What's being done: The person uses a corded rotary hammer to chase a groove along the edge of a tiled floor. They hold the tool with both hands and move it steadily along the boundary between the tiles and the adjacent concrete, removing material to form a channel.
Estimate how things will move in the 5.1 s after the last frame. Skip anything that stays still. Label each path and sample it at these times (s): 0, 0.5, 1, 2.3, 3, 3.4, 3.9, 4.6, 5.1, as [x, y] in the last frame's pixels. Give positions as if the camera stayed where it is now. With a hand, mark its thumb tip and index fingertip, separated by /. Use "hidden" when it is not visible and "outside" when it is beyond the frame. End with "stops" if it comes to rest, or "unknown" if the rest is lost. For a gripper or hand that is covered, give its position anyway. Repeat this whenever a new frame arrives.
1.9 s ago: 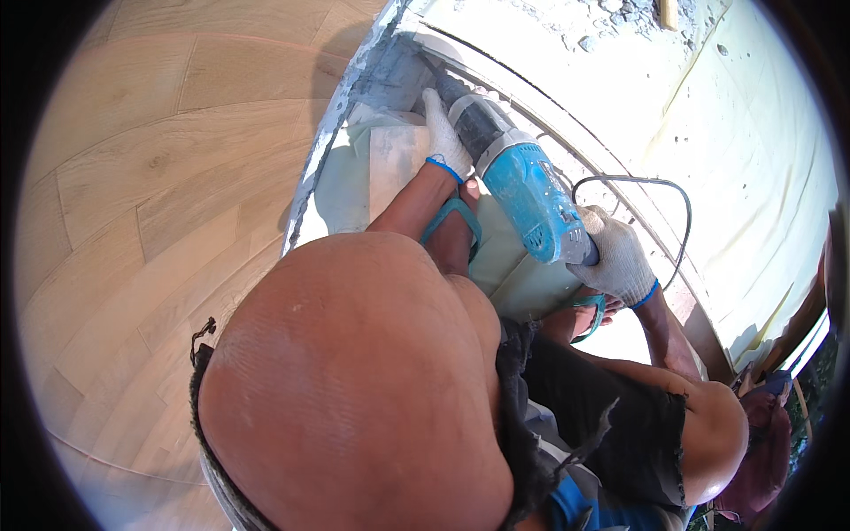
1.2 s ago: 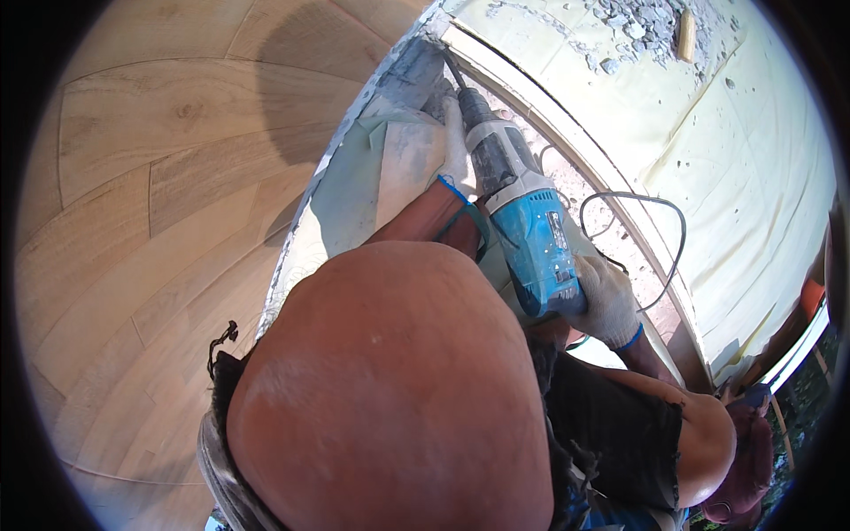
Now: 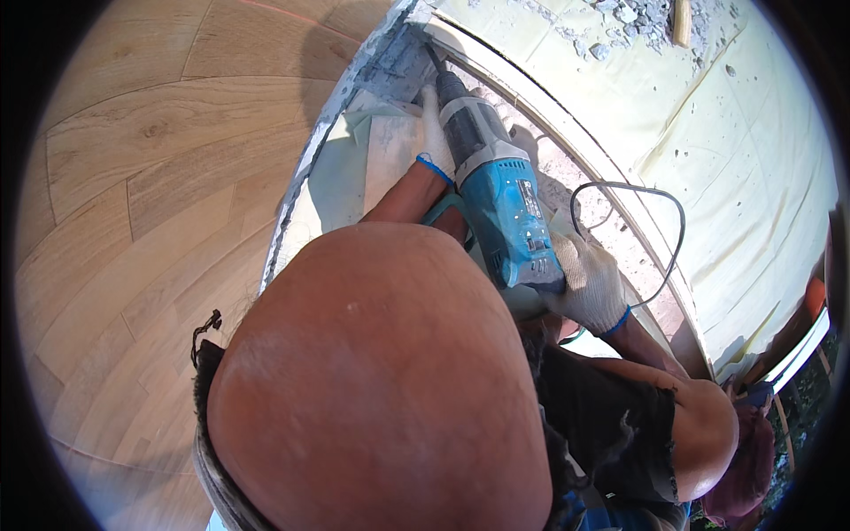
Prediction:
blue corded rotary hammer: [497, 192] [523, 185] [491, 147] [526, 161] [513, 144] [552, 164] [531, 107] [540, 136] [506, 115]
left hand: [426, 87]/[479, 90] [428, 81]/[490, 92] [401, 61]/[467, 65] [427, 70]/[482, 78] [424, 77]/[470, 79] [430, 73]/[482, 78] [415, 59]/[454, 54] [435, 70]/[473, 64] [433, 65]/[465, 61]
right hand: [541, 284]/[547, 235] [564, 277]/[567, 227] [549, 253]/[552, 208] [569, 261]/[573, 226] [554, 229]/[558, 206] [581, 256]/[582, 237] [579, 206]/[577, 195] [565, 231]/[566, 217] [556, 214]/[559, 196]

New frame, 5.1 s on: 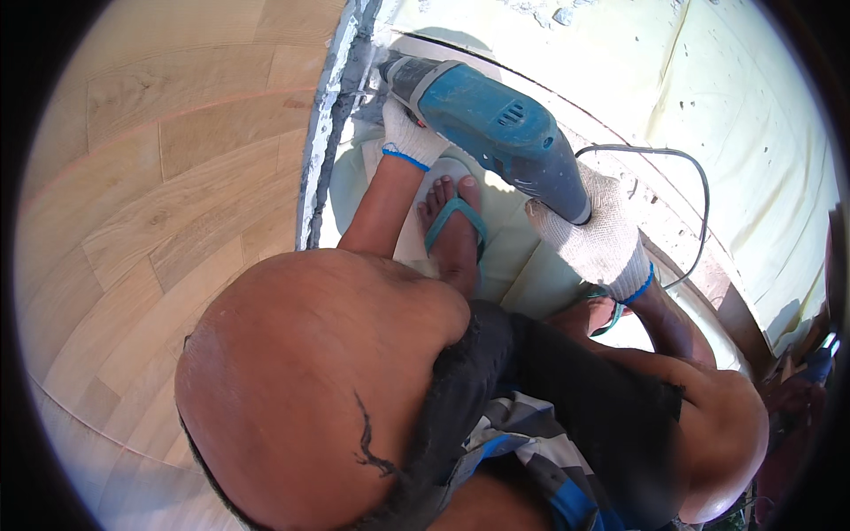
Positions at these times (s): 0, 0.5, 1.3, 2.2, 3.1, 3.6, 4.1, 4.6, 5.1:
blue corded rotary hammer: [474, 113] [520, 137] [523, 102] [523, 118] [511, 123] [439, 140] [432, 140] [466, 148] [504, 151]
left hand: [402, 80]/[431, 67] [423, 91]/[452, 79] [416, 79]/[439, 66] [421, 80]/[447, 68] [415, 87]/[439, 73] [388, 96]/[410, 86] [388, 97]/[405, 84] [415, 92]/[436, 84] [416, 81]/[449, 77]
right hand: [534, 207]/[538, 186] [565, 236]/[563, 214] [579, 193]/[579, 188] [575, 214]/[573, 195] [569, 221]/[566, 199] [515, 238]/[513, 182] [509, 234]/[511, 194] [537, 242]/[534, 190] [555, 247]/[561, 216]

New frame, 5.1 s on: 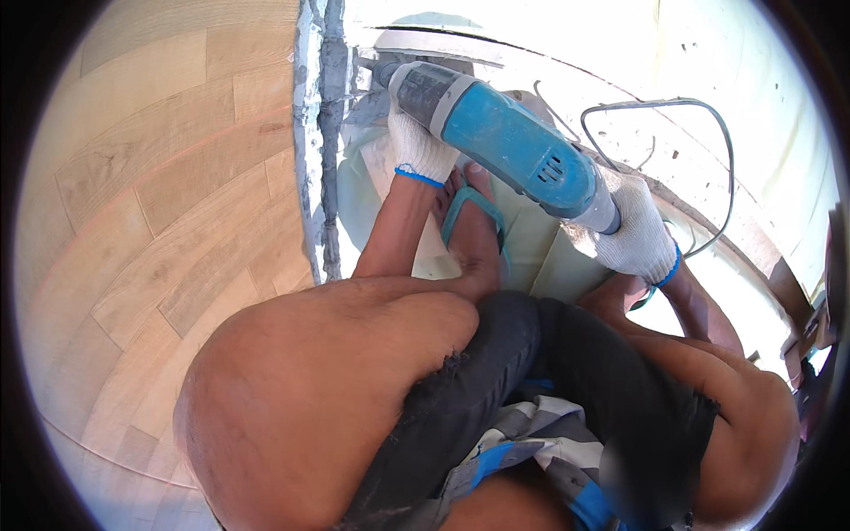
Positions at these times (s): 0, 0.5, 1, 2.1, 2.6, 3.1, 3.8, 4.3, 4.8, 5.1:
blue corded rotary hammer: [499, 137] [489, 122] [523, 125] [504, 134] [487, 130] [411, 34] [510, 126] [485, 65] [529, 118] [486, 76]
left hand: [396, 82]/[429, 71] [390, 79]/[421, 67] [400, 82]/[437, 63] [398, 85]/[432, 71] [392, 76]/[423, 62] [364, 45]/[384, 29] [396, 75]/[428, 57] [392, 53]/[406, 38] [399, 80]/[431, 60] [395, 59]/[412, 42]
right hand: [571, 231]/[572, 196] [563, 203]/[558, 167] [588, 205]/[582, 183] [569, 233]/[571, 197] [548, 224]/[542, 182] [483, 124]/[491, 102] [558, 225]/[557, 202] [552, 159]/[548, 133] [572, 208]/[571, 190] [555, 170]/[555, 155]

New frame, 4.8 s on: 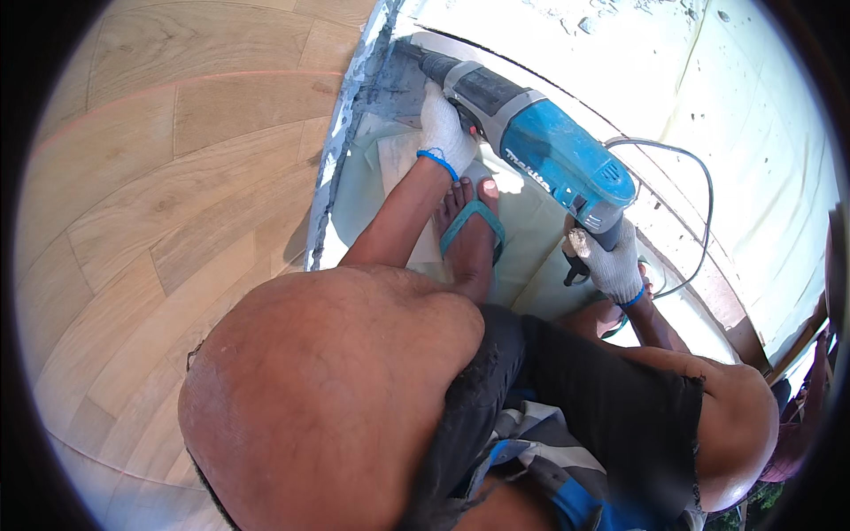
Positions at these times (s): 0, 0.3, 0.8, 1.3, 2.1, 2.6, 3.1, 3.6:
blue corded rotary hammer: [547, 149] [525, 102] [547, 153] [495, 171] [491, 166] [535, 127] [530, 58] [495, 39]
left hand: [431, 84]/[466, 74] [434, 63]/[457, 53] [434, 93]/[465, 84] [423, 104]/[454, 97] [423, 116]/[444, 105] [437, 80]/[464, 73] [434, 50]/[450, 35] [423, 45]/[442, 29]
right hand: [571, 236]/[571, 220] [576, 198]/[574, 185] [575, 254]/[572, 228] [543, 276]/[547, 224] [551, 260]/[552, 219] [596, 239]/[599, 201] [626, 119]/[621, 112] [574, 93]/[581, 88]

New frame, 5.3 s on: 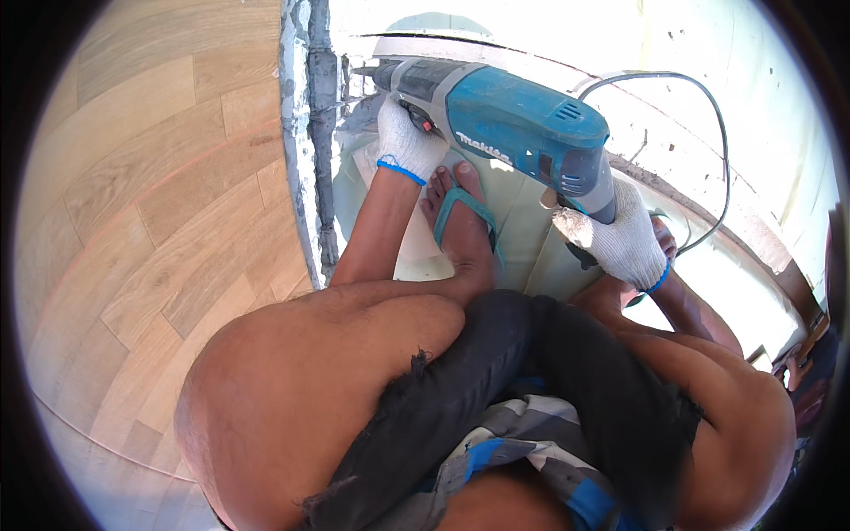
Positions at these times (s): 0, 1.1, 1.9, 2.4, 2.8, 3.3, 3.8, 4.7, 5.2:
blue corded rotary hammer: [502, 115] [483, 93] [492, 99] [493, 122] [488, 96] [487, 110] [478, 94] [496, 64] [409, 12]
left hand: [400, 82]/[424, 67] [375, 70]/[397, 52] [383, 82]/[406, 66] [387, 84]/[416, 69] [385, 76]/[405, 63] [389, 89]/[412, 71] [373, 81]/[395, 63] [379, 72]/[396, 50] [341, 53]/[348, 31]
right hand: [556, 218]/[554, 195] [559, 197]/[554, 161] [558, 186]/[555, 169] [558, 216]/[555, 185] [565, 179]/[568, 162] [542, 196]/[541, 171] [544, 194]/[539, 169] [602, 219]/[610, 150] [500, 121]/[519, 85]

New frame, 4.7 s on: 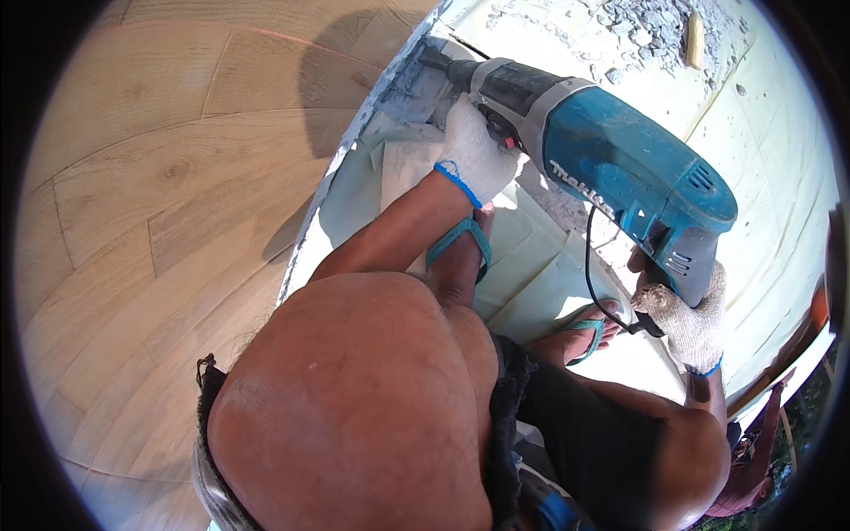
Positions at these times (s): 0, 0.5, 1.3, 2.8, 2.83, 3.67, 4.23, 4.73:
blue corded rotary hammer: [604, 154] [574, 74] [634, 83] [503, 85] [505, 80] [564, 159] [503, 150] [453, 153]
left hand: [487, 89]/[514, 82] [454, 48]/[475, 34] [489, 60]/[513, 50] [454, 86]/[477, 72] [454, 86]/[476, 71] [513, 142]/[516, 120] [484, 151]/[476, 130] unknown
right hand: [641, 295]/[644, 250] [638, 213]/[639, 191] [727, 264]/[712, 200] [545, 167]/[557, 167] [548, 162]/[560, 165] [590, 257]/[590, 245] [565, 245]/[563, 212] [523, 257]/[522, 201]

